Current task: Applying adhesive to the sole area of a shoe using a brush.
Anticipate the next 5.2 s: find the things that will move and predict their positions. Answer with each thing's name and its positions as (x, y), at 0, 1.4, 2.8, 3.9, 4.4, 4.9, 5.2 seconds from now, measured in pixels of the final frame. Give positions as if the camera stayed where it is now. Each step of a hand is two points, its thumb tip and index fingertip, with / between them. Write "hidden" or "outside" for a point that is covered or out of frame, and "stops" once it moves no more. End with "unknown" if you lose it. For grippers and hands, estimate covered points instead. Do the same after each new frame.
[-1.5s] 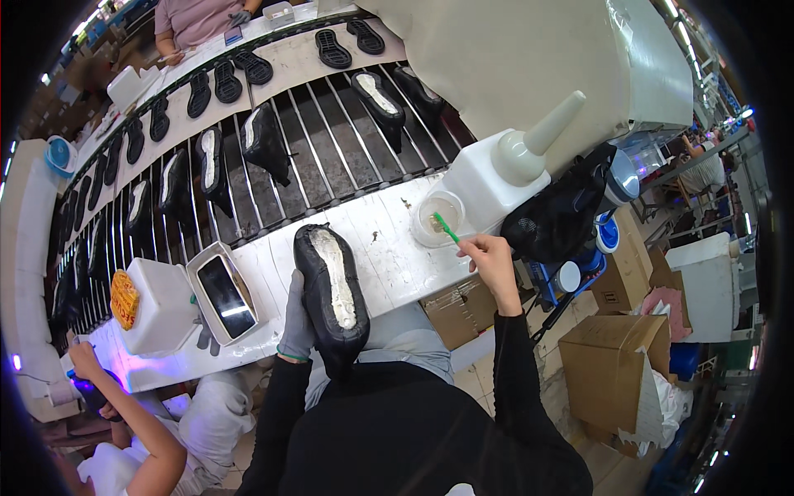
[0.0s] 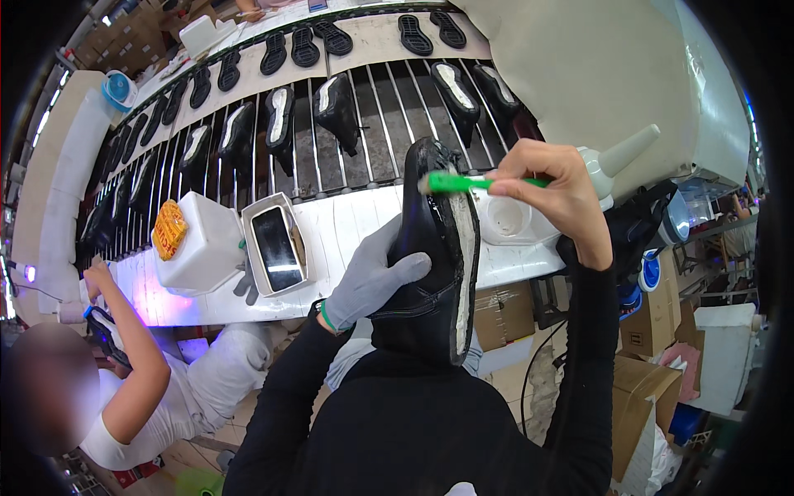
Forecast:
black ankle boot with white underside: (432, 254) (419, 270) (410, 277) (475, 213) (447, 180) (367, 109) (367, 109)
green toothbrush: (478, 184) (476, 294) (460, 212) hidden (507, 255) stops
black ankle boot with white underside: (496, 93) (496, 93) (496, 93) (496, 93) (496, 93) (496, 93) (468, 75)
left hand: (430, 256)/(427, 217) (407, 214)/(430, 230) (399, 216)/(429, 223) (419, 209)/(427, 169) unknown
right hand: (491, 186)/(498, 183) (490, 294)/(494, 282) (480, 227)/(484, 216) (464, 269)/(482, 236) (444, 225)/(464, 196) (376, 154)/(402, 134) (457, 98)/(490, 98)

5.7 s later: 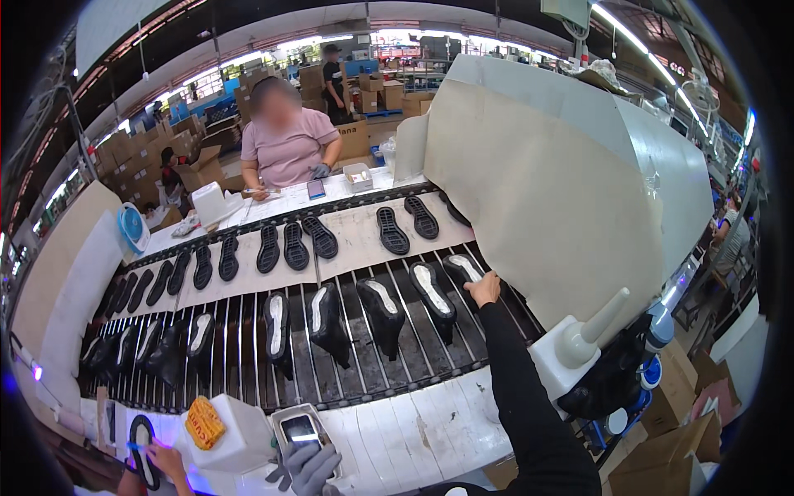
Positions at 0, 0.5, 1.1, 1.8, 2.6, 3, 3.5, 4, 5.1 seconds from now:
green toothbrush: (518, 433) (518, 433) (524, 413) (514, 409) outside (457, 452) (463, 425) (452, 485) (457, 433)
black ankle boot with white underside: (465, 275) (414, 369) (398, 478) (409, 475) (426, 473) (426, 472) (428, 471) (421, 478) (438, 446)
left hand: (316, 468)/(312, 449) (421, 428)/(394, 394) (404, 473)/(369, 449) (427, 480)/(400, 455) (447, 474)/(406, 467) (441, 472)/(414, 470) (442, 468)/(418, 468) (446, 472)/(418, 458) (431, 471)/(444, 442)
right hand: (467, 284)/(490, 275) (491, 317)/(505, 269) (523, 424)/(528, 419) (522, 417)/(523, 413) outside/(458, 489) (468, 459)/(470, 457) (475, 430)/(478, 430) (463, 489)/(462, 483) (475, 432)/(474, 423)

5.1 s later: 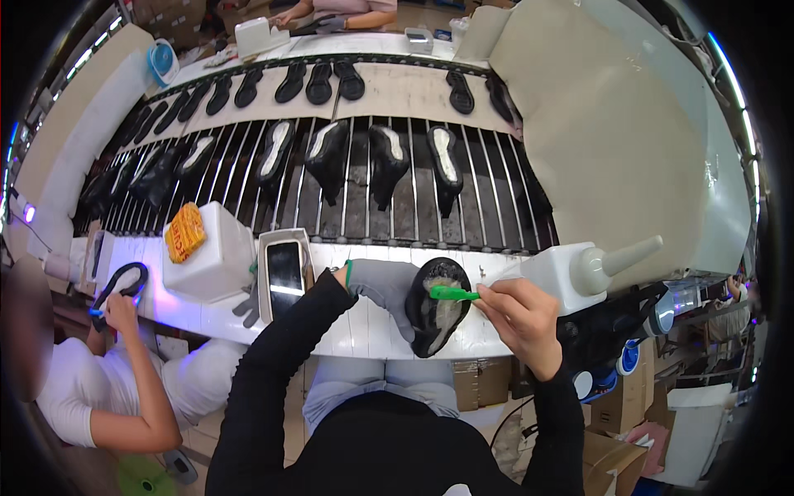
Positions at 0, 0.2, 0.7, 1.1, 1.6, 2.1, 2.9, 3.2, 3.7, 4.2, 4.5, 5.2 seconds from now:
green toothbrush: (464, 295) (460, 293) (502, 285) (508, 309) (530, 290) (489, 309) (496, 290) (489, 333) (491, 318) (485, 369) (480, 361) (480, 355)
black ankle boot with white underside: (438, 305) (438, 296) (411, 280) (396, 302) (410, 325) (447, 323) (454, 323) (447, 317) (446, 313) (437, 331) (435, 354) (425, 381)
left hand: (412, 342)/(435, 313) (411, 325)/(434, 308) (395, 314)/(418, 267) (373, 284)/(393, 279) (388, 290)/(417, 298) (436, 301)/(446, 281) (452, 306)/(455, 292) (439, 289)/(446, 283) (435, 273)/(447, 272) (439, 278)/(453, 294) (447, 305)/(465, 316) (463, 362)/(474, 336)
right hand: (477, 307)/(482, 294) (479, 298)/(486, 290) (514, 301)/(518, 291) (513, 324)/(519, 325) (532, 304)/(525, 298) (499, 320)/(502, 307) (512, 298)/(513, 289) (506, 340)/(504, 329) (506, 326)/(506, 318) (500, 368)/(501, 357) (492, 363)/(491, 353) (489, 355)/(489, 343)

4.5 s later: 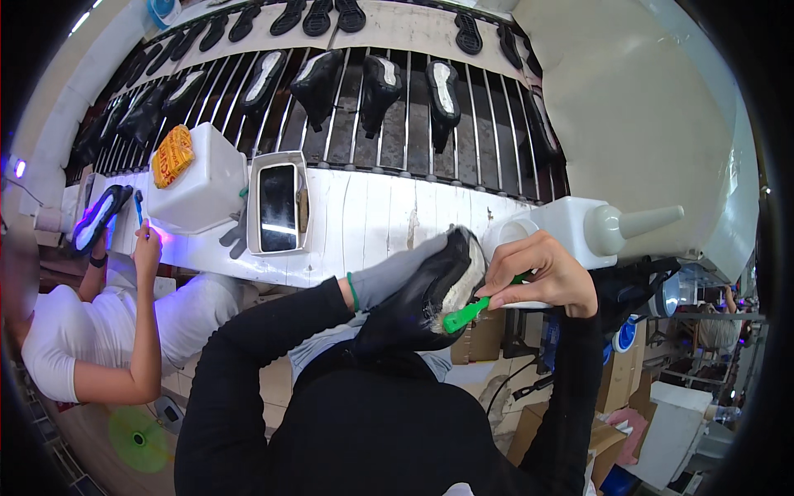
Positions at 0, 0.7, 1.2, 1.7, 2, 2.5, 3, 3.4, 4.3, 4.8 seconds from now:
green toothbrush: (478, 308) (478, 301) (466, 280) (473, 290) (474, 303) (470, 258) (477, 243) (462, 311) (511, 287) (511, 287)
black ankle boot with white underside: (428, 295) (415, 325) (415, 289) (416, 283) (412, 301) (413, 270) (406, 251) (401, 247) (378, 218) (477, 202)
left hand: (445, 241)/(464, 257) (458, 307)/(472, 279) (443, 261)/(456, 248) (429, 221)/(449, 241) (440, 279)/(452, 256) (422, 209)/(442, 237) (399, 189)/(419, 207) (399, 190)/(418, 205) (338, 179)/(374, 171) (387, 225)/(401, 223)
right hand: (492, 310)/(492, 298) (490, 300)/(490, 285) (486, 287)/(487, 273) (488, 289)/(487, 278) (489, 302)/(489, 290) (488, 266)/(494, 257) (492, 258)/(493, 253) (485, 313)/(485, 305) (421, 309)/(449, 270) (466, 238)/(475, 225)

